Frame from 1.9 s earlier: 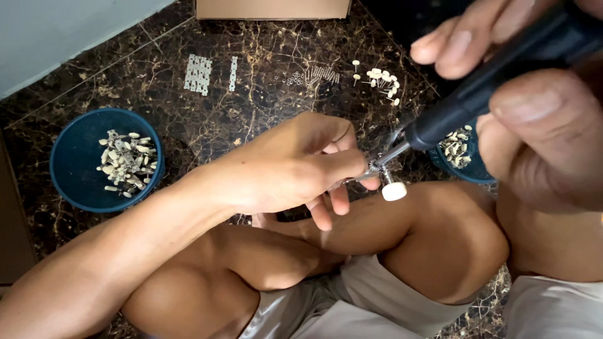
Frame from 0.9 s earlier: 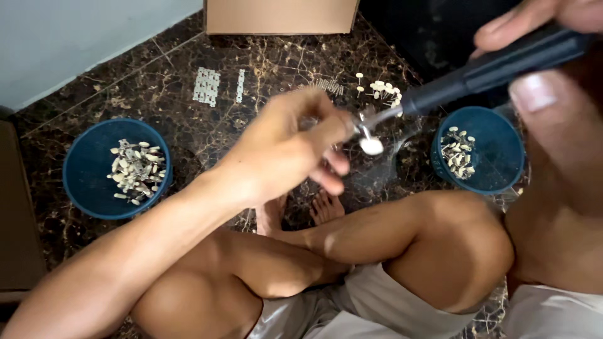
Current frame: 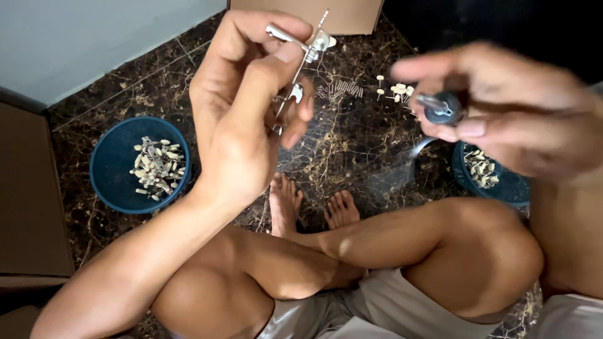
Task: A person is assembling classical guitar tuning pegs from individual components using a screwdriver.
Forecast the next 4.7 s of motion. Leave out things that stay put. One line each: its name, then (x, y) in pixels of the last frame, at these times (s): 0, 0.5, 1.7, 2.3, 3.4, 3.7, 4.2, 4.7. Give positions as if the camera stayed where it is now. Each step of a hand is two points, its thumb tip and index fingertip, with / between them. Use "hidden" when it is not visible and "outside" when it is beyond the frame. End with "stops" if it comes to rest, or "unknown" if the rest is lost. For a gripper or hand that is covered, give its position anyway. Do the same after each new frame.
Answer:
black-handled screwdriver: (441, 107) (454, 101) (484, 25) (475, 102) (494, 110) (450, 126) (457, 143) (487, 194)
metal tuner plate assembly: (301, 72) (319, 73) (329, 83) (351, 91) (330, 88) (336, 89) (341, 119) (361, 222)
left hand: (288, 52)/(291, 48) (294, 51)/(308, 62) (314, 67)/(318, 72) (339, 71)/(340, 84) (319, 69)/(324, 70) (324, 72)/(324, 69) (325, 100)/(330, 104) (365, 196)/(369, 186)
right hand: (469, 128)/(406, 68) (446, 113)/(435, 65) (480, 10)/(470, 18) (387, 105)/(382, 92) (474, 113)/(454, 83) (412, 126)/(414, 107) (420, 141)/(417, 122) (452, 234)/(458, 185)

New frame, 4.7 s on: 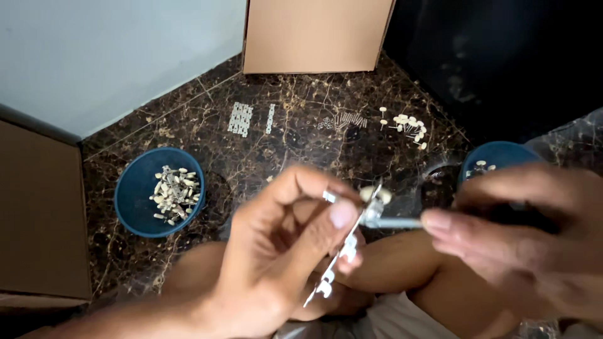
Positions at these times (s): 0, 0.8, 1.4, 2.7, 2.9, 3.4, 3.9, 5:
black-handled screwdriver: (471, 220) (407, 238) (403, 233) (386, 235) (386, 235) (385, 224) (380, 229) (428, 124)
metal tuner plate assembly: (346, 242) (310, 227) (317, 226) (310, 221) (311, 220) (314, 215) (315, 219) (282, 197)
left hand: (348, 221)/(353, 213) (299, 212)/(310, 217) (305, 215)/(312, 211) (297, 215)/(316, 200) (300, 223)/(311, 209) (304, 218)/(311, 206) (303, 223)/(310, 211) (282, 191)/(290, 154)
right hand: (443, 258)/(445, 211) (398, 253)/(379, 231) (395, 244)/(376, 227) (372, 265)/(346, 234) (380, 246)/(351, 229) (383, 239)/(344, 216) (367, 237)/(337, 225) (421, 121)/(417, 127)

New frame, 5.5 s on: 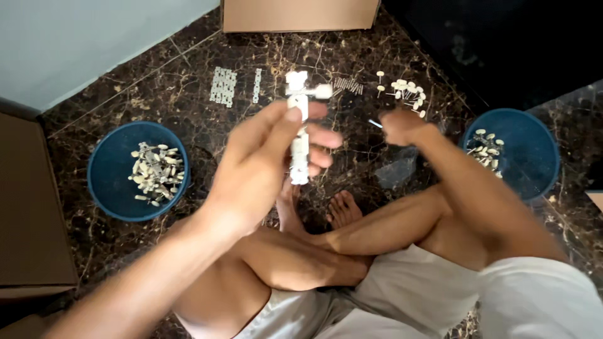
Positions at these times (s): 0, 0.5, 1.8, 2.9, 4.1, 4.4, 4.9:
metal tuner plate assembly: (299, 127) (358, 178) (367, 144) (367, 146) (362, 138) (315, 91) (306, 102)
tuning key with cream button: hidden hidden (383, 141) (368, 167) (363, 159) (327, 114) (319, 120)
left hand: (296, 115)/(325, 114) (358, 164)/(383, 165) (373, 162)/(387, 146) (352, 169)/(352, 165) (349, 160)/(344, 166) (310, 121)/(321, 133) (301, 121)/(305, 115)
right hand: (394, 134)/(389, 136) (390, 123)/(386, 104) (379, 151)/(381, 141) (364, 191)/(378, 156) (364, 168)/(365, 156) (426, 70)/(410, 86) (340, 103)/(333, 94)

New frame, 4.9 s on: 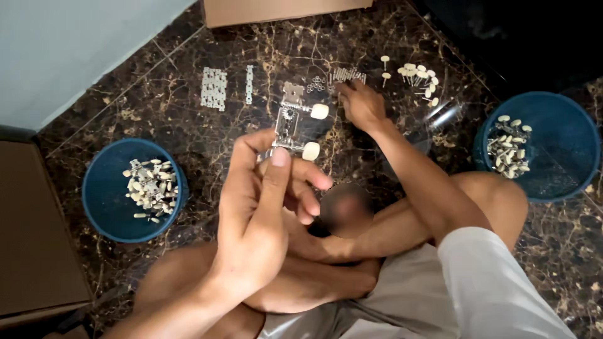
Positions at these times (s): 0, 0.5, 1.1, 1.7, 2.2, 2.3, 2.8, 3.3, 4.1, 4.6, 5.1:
metal tuner plate assembly: (285, 130) (277, 126) (308, 139) (326, 146) (325, 142) (326, 143) (324, 140) (264, 109) (276, 113) (288, 123) (291, 127)
tuning key with cream button: (302, 150) (292, 144) (327, 141) (345, 149) (341, 150) (342, 152) (337, 152) (286, 119) (297, 118) (308, 131) (307, 134)
left hand: (280, 156)/(286, 144) (269, 152)/(278, 139) (309, 162)/(316, 133) (327, 173)/(326, 144) (321, 168)/(316, 150) (323, 168)/(318, 152) (324, 166)/(318, 148) (264, 141)/(257, 114) (276, 138)/(278, 113) (285, 150)/(289, 117) (288, 149)/(292, 122)
right hand: (342, 94)/(334, 85) (352, 103)/(348, 89) (334, 128)/(325, 122) (335, 148)/(338, 150) (331, 149)/(350, 118) (329, 149)/(351, 115) (330, 145)/(349, 112) (354, 87)/(352, 77) (347, 107)/(343, 104) (349, 123)/(344, 119) (343, 129)/(344, 124)

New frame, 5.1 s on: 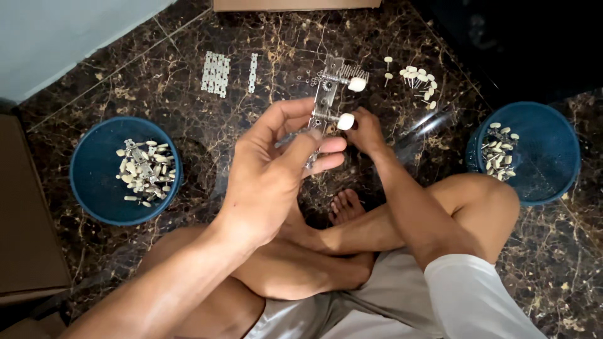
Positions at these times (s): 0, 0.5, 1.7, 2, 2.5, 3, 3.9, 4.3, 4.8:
metal tuner plate assembly: (321, 111) (341, 119) (363, 152) (365, 150) (356, 155) (363, 153) (372, 163) (377, 170) (389, 177)
tuning key with cream button: (337, 120) (357, 128) (377, 155) (380, 153) (370, 160) (375, 164) (384, 172) (393, 175) (404, 183)
left hand: (318, 132)/(321, 106) (340, 148)/(342, 120) (359, 173)/(362, 148) (364, 171)/(366, 148) (348, 177)/(355, 151) (362, 173)/(361, 151) (365, 186)/(361, 162) (358, 185)/(367, 164) (378, 189)/(379, 176)
right hand: (345, 126)/(346, 122) (363, 103)/(365, 92) (373, 162)/(368, 157) (386, 162)/(371, 162) (365, 161)/(359, 162) (385, 164)/(369, 166) (380, 149)/(387, 117) (383, 152)/(394, 120) (396, 157)/(405, 124)

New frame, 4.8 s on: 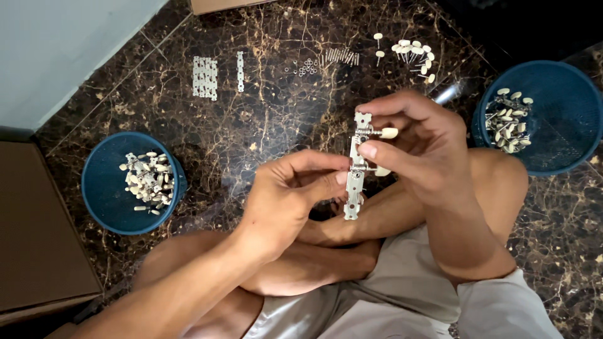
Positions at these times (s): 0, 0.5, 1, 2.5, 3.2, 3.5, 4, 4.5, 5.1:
metal tuner plate assembly: (357, 166) (356, 165) (349, 164) (341, 161) (348, 170) (345, 172) (348, 171) stops
tuning key with cream button: (374, 170) (373, 171) (364, 170) (360, 164) hidden hidden hidden hidden hidden
left hand: (348, 179)/(349, 165) (356, 192)/(349, 167) (351, 187)/(343, 168) (342, 183)/(330, 166) (347, 190)/(339, 175) (343, 193)/(337, 176) (343, 194)/(338, 176) (343, 188)/(337, 173) (345, 189)/(339, 173)
right hand: (361, 144)/(367, 108) (361, 147)/(369, 111) (352, 149)/(360, 106) (409, 86)/(410, 72) (368, 186)/(356, 182) (361, 166)/(345, 182) (351, 175)/(347, 178) (358, 176)/(348, 180) (365, 174)/(346, 178)

